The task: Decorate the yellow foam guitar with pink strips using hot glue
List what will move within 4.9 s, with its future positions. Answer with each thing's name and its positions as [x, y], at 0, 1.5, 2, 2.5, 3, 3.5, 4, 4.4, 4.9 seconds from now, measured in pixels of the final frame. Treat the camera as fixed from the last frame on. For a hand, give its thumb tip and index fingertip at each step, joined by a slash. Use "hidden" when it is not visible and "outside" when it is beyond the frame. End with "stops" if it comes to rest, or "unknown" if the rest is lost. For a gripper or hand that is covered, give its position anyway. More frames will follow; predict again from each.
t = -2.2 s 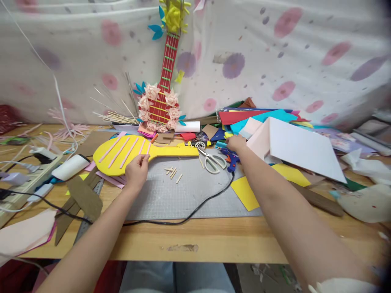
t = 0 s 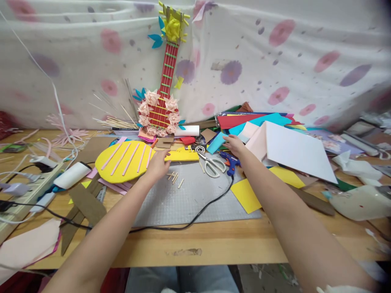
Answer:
yellow foam guitar with pink strips: [134, 159] [137, 164] [136, 164] [126, 164] stops
large blue crepe paper strip: hidden hidden [136, 122] [165, 138] [172, 160] [156, 166] [151, 164] [152, 169] [157, 179]
right hand: [223, 137]/[227, 135] [174, 167]/[167, 157] [168, 160]/[166, 145] [166, 155]/[167, 145] [181, 157]/[176, 150] [162, 159]/[156, 149] [217, 149]/[220, 160] [217, 164]/[219, 164] [202, 153]/[202, 153]

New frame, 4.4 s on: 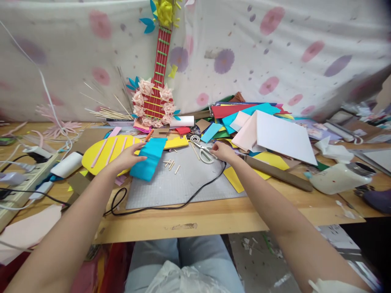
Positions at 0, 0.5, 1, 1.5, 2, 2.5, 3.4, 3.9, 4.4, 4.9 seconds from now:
large blue crepe paper strip: [148, 159] [154, 168] [154, 168] [154, 168] [154, 168] [154, 168] [153, 162] [155, 161] [153, 160] [153, 157]
small blue crepe paper piece: hidden [107, 135] [108, 133] [109, 131] [110, 129] [162, 147] [194, 164] stops
white-handled scissors: [205, 152] [204, 150] [204, 150] [204, 150] [204, 150] [204, 150] [203, 153] [203, 151] [205, 149] [179, 153]
left hand: [148, 157]/[147, 144] [105, 136]/[103, 134] unknown
right hand: [210, 151]/[213, 151] [197, 141]/[197, 142] [191, 143]/[190, 143] [191, 144]/[190, 145] [186, 143]/[186, 144] [157, 154]/[163, 147] [210, 155]/[210, 154] [204, 156]/[210, 150] [199, 152]/[203, 150] [174, 156]/[181, 161]

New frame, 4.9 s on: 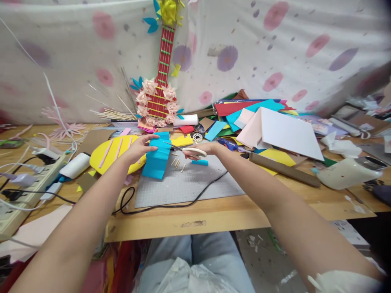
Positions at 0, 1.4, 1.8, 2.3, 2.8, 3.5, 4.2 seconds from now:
large blue crepe paper strip: [158, 156] [156, 159] [151, 162] [148, 160] [149, 162] [158, 159] [156, 164]
blue crepe paper offcut: hidden hidden [157, 136] [157, 136] [159, 134] [271, 106] [271, 106]
white-handled scissors: [186, 151] [174, 150] [210, 146] [216, 150] [221, 153] stops
left hand: [159, 148]/[159, 137] [157, 151]/[159, 137] [153, 150]/[154, 132] [148, 150]/[152, 133] [146, 153]/[149, 137] [157, 149]/[159, 139] [161, 172]/[168, 168]
right hand: [181, 155]/[187, 159] [173, 155]/[181, 155] [209, 152]/[214, 150] [191, 145]/[191, 137] [169, 130]/[166, 128] [210, 128]/[213, 135] [201, 164]/[196, 164]

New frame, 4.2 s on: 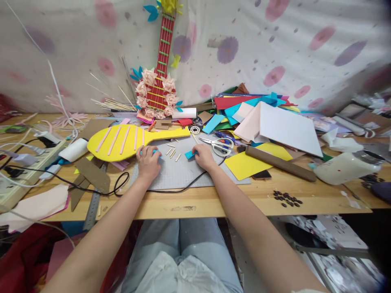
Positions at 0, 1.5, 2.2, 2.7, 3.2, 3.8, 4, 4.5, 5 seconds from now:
small blue crepe paper piece: [190, 155] [193, 156] [180, 150] [180, 148] [181, 149] [182, 151] [192, 146] [181, 145] [188, 147]
left hand: [156, 159]/[163, 156] [172, 149]/[171, 150] [179, 153]/[177, 153] [178, 152]/[175, 149] [178, 152]/[175, 151] [180, 153]/[178, 152] [176, 149]/[175, 149] [177, 147]/[179, 146] [172, 148]/[174, 145]
right hand: [197, 155]/[191, 154] [192, 155]/[195, 152] [183, 144]/[183, 139] [180, 149]/[184, 139] [184, 146]/[187, 139] [187, 147]/[187, 142] [192, 144]/[194, 137] [180, 149]/[182, 149] [186, 151]/[188, 146]

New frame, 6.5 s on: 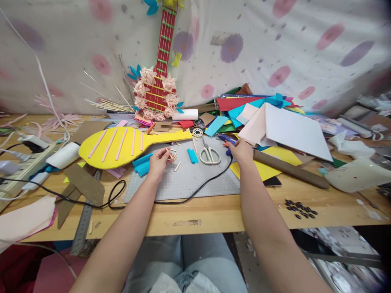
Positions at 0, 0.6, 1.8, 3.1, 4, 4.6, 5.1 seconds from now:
blue hot glue gun: [231, 142] [234, 129] [192, 147] [190, 151] [190, 149] [190, 148] [193, 147]
right hand: [226, 143]/[233, 146] [234, 138]/[241, 133] [191, 155]/[190, 154] [186, 156]/[192, 160] [187, 155]/[193, 159] [188, 153]/[193, 157] [189, 152]/[195, 156]

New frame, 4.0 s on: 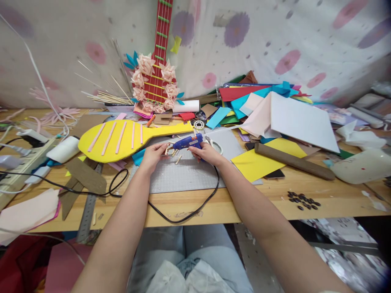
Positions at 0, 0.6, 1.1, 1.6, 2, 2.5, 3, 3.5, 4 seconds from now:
blue hot glue gun: [191, 142] [191, 141] [193, 139] [191, 141] [230, 132] [229, 134] stops
short wooden stick: [167, 149] [167, 149] [168, 150] [168, 150] [164, 147] [163, 146] [169, 147] [172, 148] [175, 149]
right hand: [188, 148]/[194, 152] [189, 146]/[194, 149] [190, 145]/[197, 149] [189, 148]/[195, 151] [224, 134]/[228, 134] [224, 140]/[234, 138] [177, 152]/[181, 133] [170, 156]/[174, 136] [174, 155]/[177, 137]

